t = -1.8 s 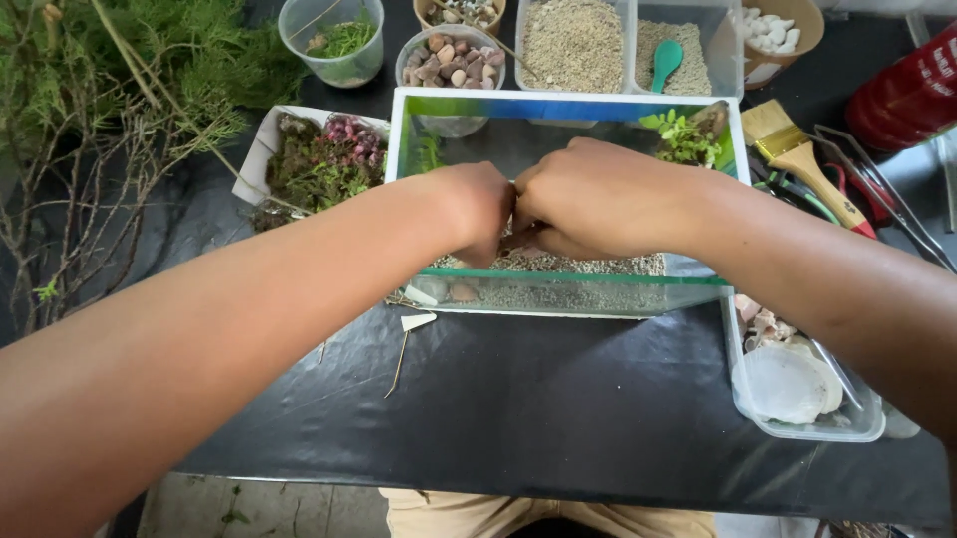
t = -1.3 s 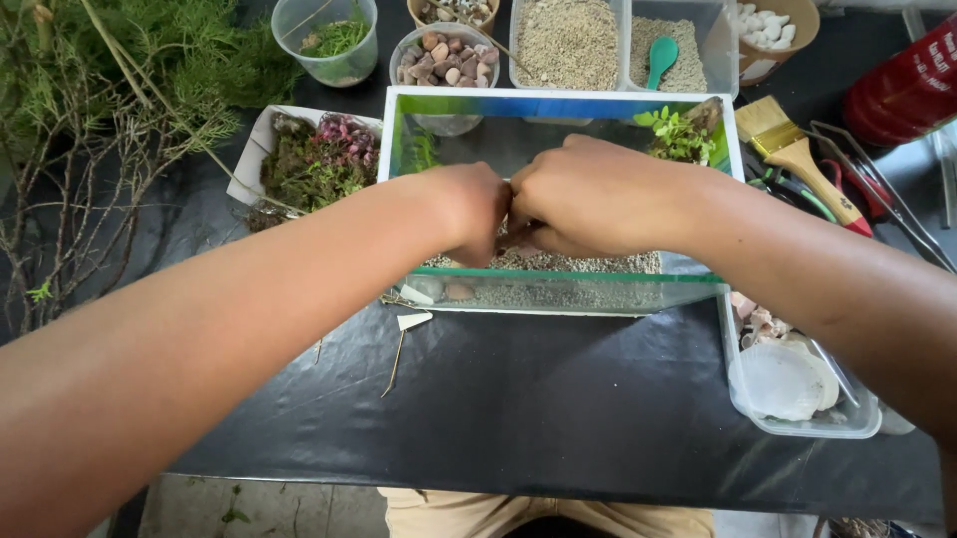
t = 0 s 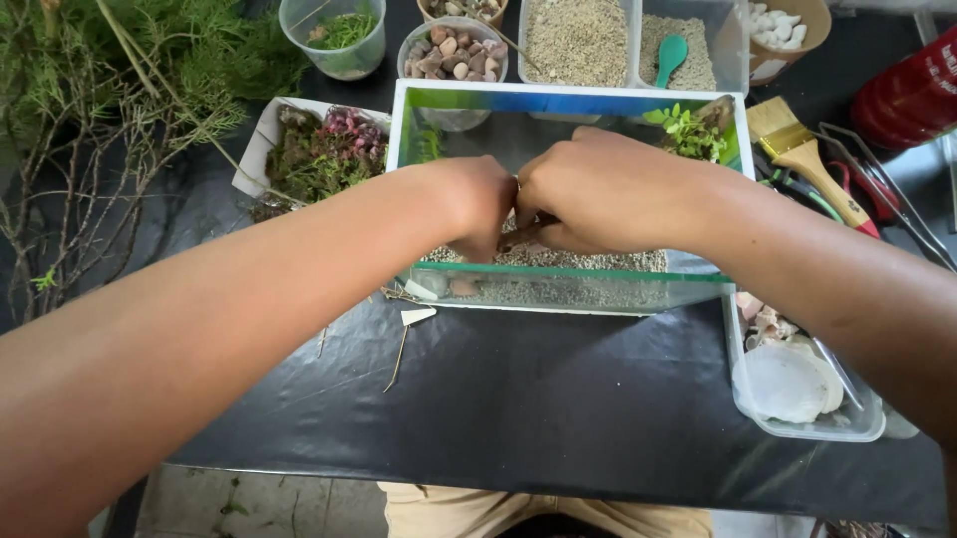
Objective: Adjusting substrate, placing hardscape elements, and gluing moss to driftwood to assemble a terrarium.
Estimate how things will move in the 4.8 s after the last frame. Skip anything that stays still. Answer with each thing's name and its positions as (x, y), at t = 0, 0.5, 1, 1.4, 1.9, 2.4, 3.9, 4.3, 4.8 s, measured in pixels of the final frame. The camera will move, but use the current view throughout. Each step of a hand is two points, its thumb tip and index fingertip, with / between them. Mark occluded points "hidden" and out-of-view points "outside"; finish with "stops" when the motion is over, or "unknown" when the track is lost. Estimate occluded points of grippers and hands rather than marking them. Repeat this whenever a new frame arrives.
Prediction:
driftwood branch with moss: (522, 235) (522, 236) (522, 237) (521, 237) (519, 235) (538, 227) (604, 211) (604, 210) (609, 217)
left hand: (486, 247)/(472, 238) (482, 244)/(470, 238) (478, 255)/(474, 233) (474, 252)/(465, 234) (466, 239)/(453, 236) (460, 231)/(463, 228) (564, 248)/(563, 198) (561, 238)/(551, 215) (654, 121)/(660, 112)
right hand: (540, 241)/(539, 241) (537, 241)/(534, 244) (538, 240)/(542, 241) (537, 241)/(539, 241) (533, 239)/(535, 240) (523, 196)/(537, 195) (696, 429)/(688, 413) stops

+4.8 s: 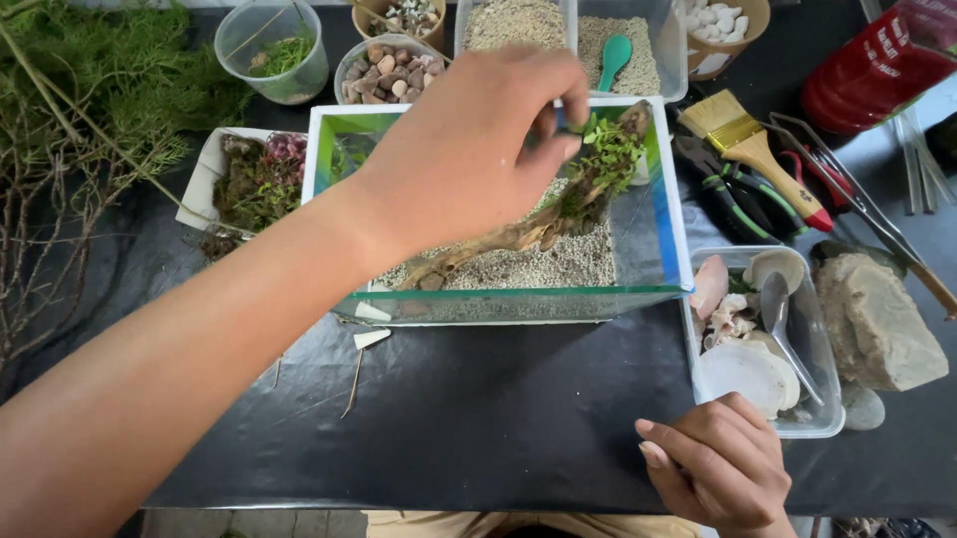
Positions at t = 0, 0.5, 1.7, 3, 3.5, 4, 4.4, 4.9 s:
left hand: (566, 140)/(567, 132) (580, 131)/(620, 126) (622, 214)/(624, 116) (489, 266)/(481, 248) (483, 261)/(485, 244) (464, 247)/(462, 248) (473, 257)/(467, 249) (486, 150)/(470, 167)
right hand: (649, 441)/(643, 427) (651, 443)/(647, 427) (651, 439)/(647, 427) (648, 439)/(643, 423) (646, 438)/(646, 426) (655, 449)/(649, 435) (856, 193)/(849, 158) (635, 78)/(627, 67)

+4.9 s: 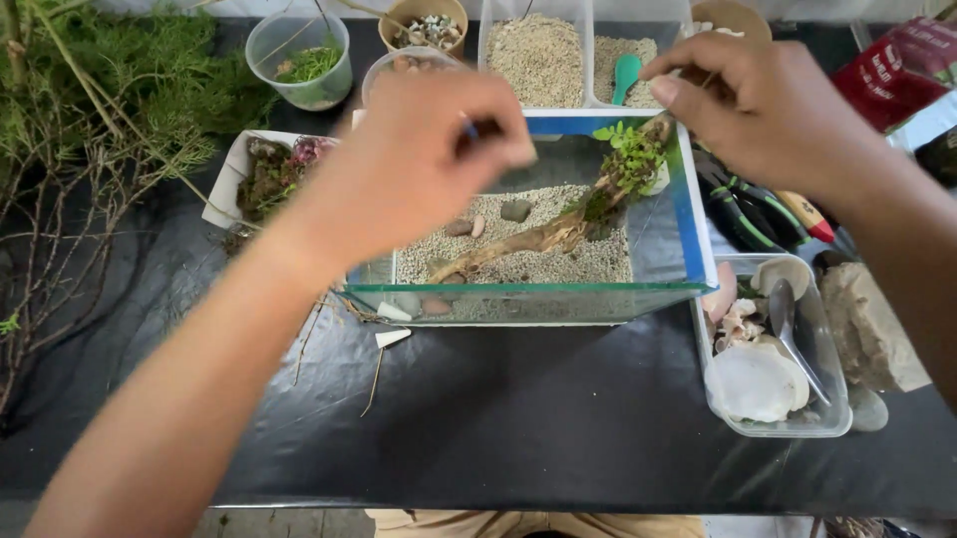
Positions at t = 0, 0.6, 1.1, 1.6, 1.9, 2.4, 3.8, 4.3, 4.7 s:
small dark green moss tuft: hidden hidden hidden hidden (235, 157) (245, 162) (244, 152) (256, 146) (245, 154)
left hand: (534, 148)/(518, 163) (229, 178)/(243, 171) (244, 193)/(273, 159) (247, 187)/(258, 162) (244, 170)/(249, 149) (255, 175)/(250, 161) (246, 164)/(216, 112) (264, 164)/(211, 114) (258, 169)/(193, 121)
right hand: (662, 88)/(652, 79) (674, 95)/(635, 90) (670, 98)/(635, 96) (667, 98)/(627, 102) (664, 98)/(625, 106) (664, 98)/(630, 101) (473, 53)/(484, 28) (279, 145)/(252, 127) (267, 152)/(242, 140)

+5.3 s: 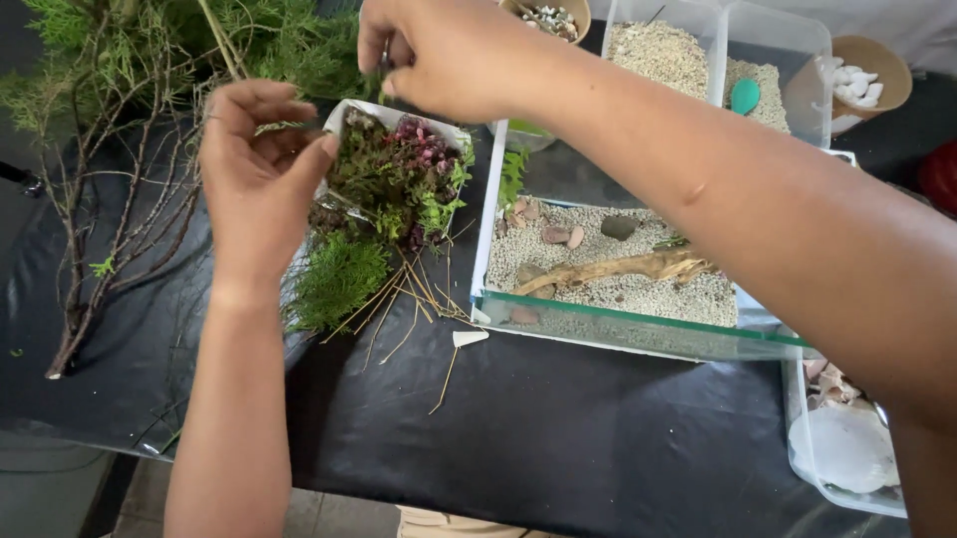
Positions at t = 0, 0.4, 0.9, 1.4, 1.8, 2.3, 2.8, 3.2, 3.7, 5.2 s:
driftwood branch with moss: (665, 265) (665, 265) (665, 265) (665, 265) (665, 265) (661, 258) (650, 261) (642, 261) (642, 261) (660, 257)
small dark green moss tuft: (378, 78) (369, 101) (356, 134) (438, 151) (619, 177) (722, 258) (679, 261) (675, 262) (676, 261) (709, 270)
left hand: (331, 140)/(290, 100) (354, 148)/(322, 120) (383, 154)/(317, 126) (439, 159)/(383, 148) (626, 210)/(575, 166) (638, 288)/(626, 274) (635, 277)/(632, 270) (632, 276)/(626, 269) (633, 275)/(629, 272) (648, 264)/(644, 261)
right hand: (392, 85)/(375, 72) (406, 139)/(395, 133) (371, 139)/(347, 126) (453, 167)/(425, 142) (635, 195)/(615, 182) (746, 260)/(717, 250) (695, 258)/(673, 258) (695, 255)/(681, 256) (689, 267)/(674, 256) (722, 264)/(708, 263)

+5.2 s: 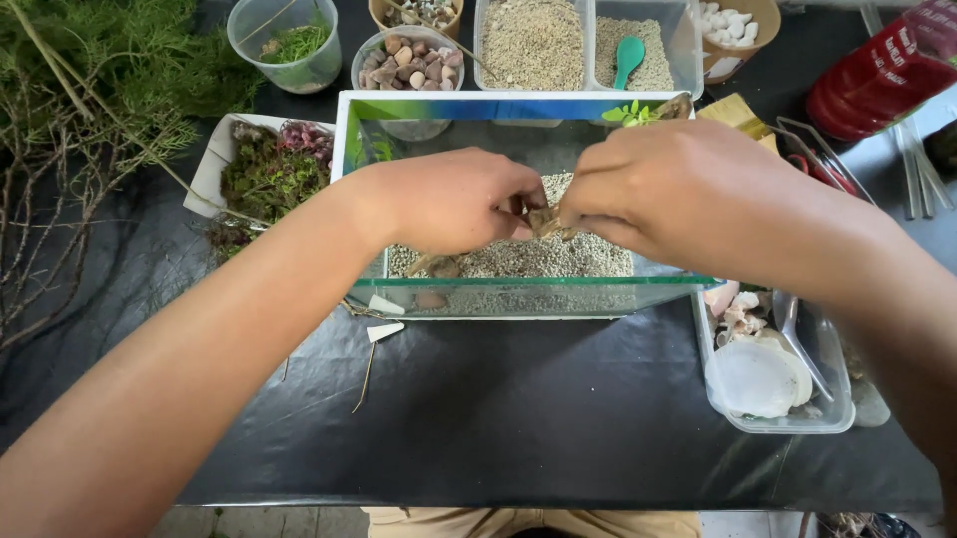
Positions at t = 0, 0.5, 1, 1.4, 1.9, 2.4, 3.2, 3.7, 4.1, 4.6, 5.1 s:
purple-leaved plant clump: (304, 139) (304, 139) (304, 139) (304, 139) (304, 139) (304, 139) (304, 139) (304, 139) (304, 139) (294, 141) (220, 116)
left hand: (526, 231)/(529, 229) (527, 232)/(530, 230) (527, 235)/(528, 223) (504, 219)/(522, 225) (520, 227)/(525, 220) (527, 225)/(535, 197) (238, 204)/(248, 188) (226, 146)/(236, 133) (226, 148)/(224, 148) (295, 162)/(277, 157) (244, 147)/(231, 161)
right hand: (584, 219)/(574, 220) (580, 233)/(568, 223) (586, 223)/(569, 224) (629, 245)/(614, 249) (630, 249)/(623, 258) (570, 260)/(566, 274) (498, 196)/(483, 192) (492, 186)/(474, 169) (334, 78)/(339, 75) (278, 105)/(285, 103) (277, 118)/(282, 126)

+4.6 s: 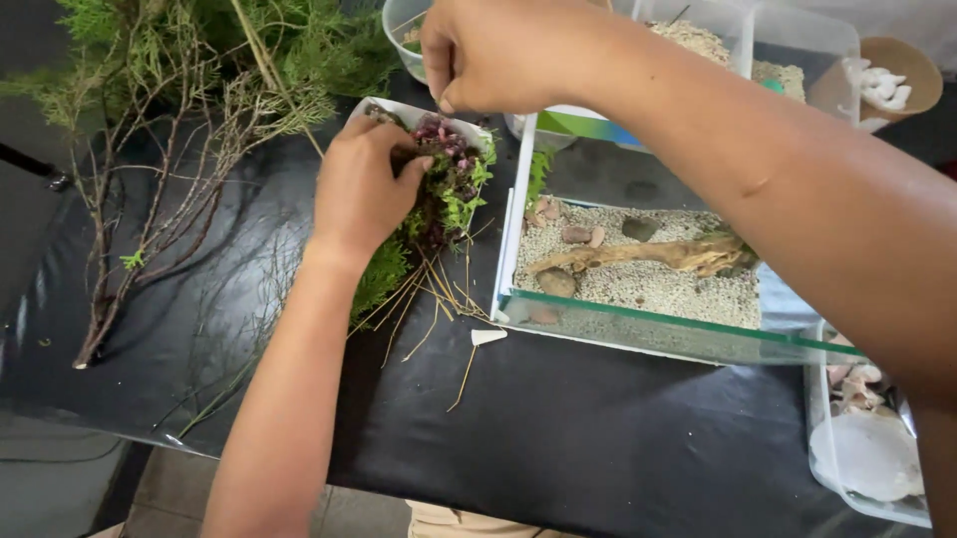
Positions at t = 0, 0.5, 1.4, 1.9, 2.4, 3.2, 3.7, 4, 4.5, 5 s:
purple-leaved plant clump: (435, 138) (387, 107) (380, 119) (380, 119) (380, 119) (380, 119) (380, 119) (380, 119) (380, 119) hidden
light green leafy sprig: (483, 158) (483, 158) (483, 158) (483, 158) (483, 158) (483, 158) (477, 141) (456, 118) (445, 133) (380, 82)
left hand: (425, 157)/(409, 149) (388, 137)/(376, 148) (476, 164)/(487, 155) (497, 173)/(477, 145) (450, 135)/(435, 114) (387, 112)/(344, 69) (390, 115)/(349, 76) (404, 122)/(383, 121) (450, 152)/(441, 116) (410, 132)/(391, 105)
right hand: (441, 104)/(447, 102) (437, 116)/(439, 124) (440, 108)/(464, 95) (442, 101)/(470, 111) (443, 102)/(471, 116) (440, 82)/(464, 128) (450, 123)/(478, 117) (448, 99)/(438, 102) (436, 96)/(428, 107) (419, 96)/(401, 65)

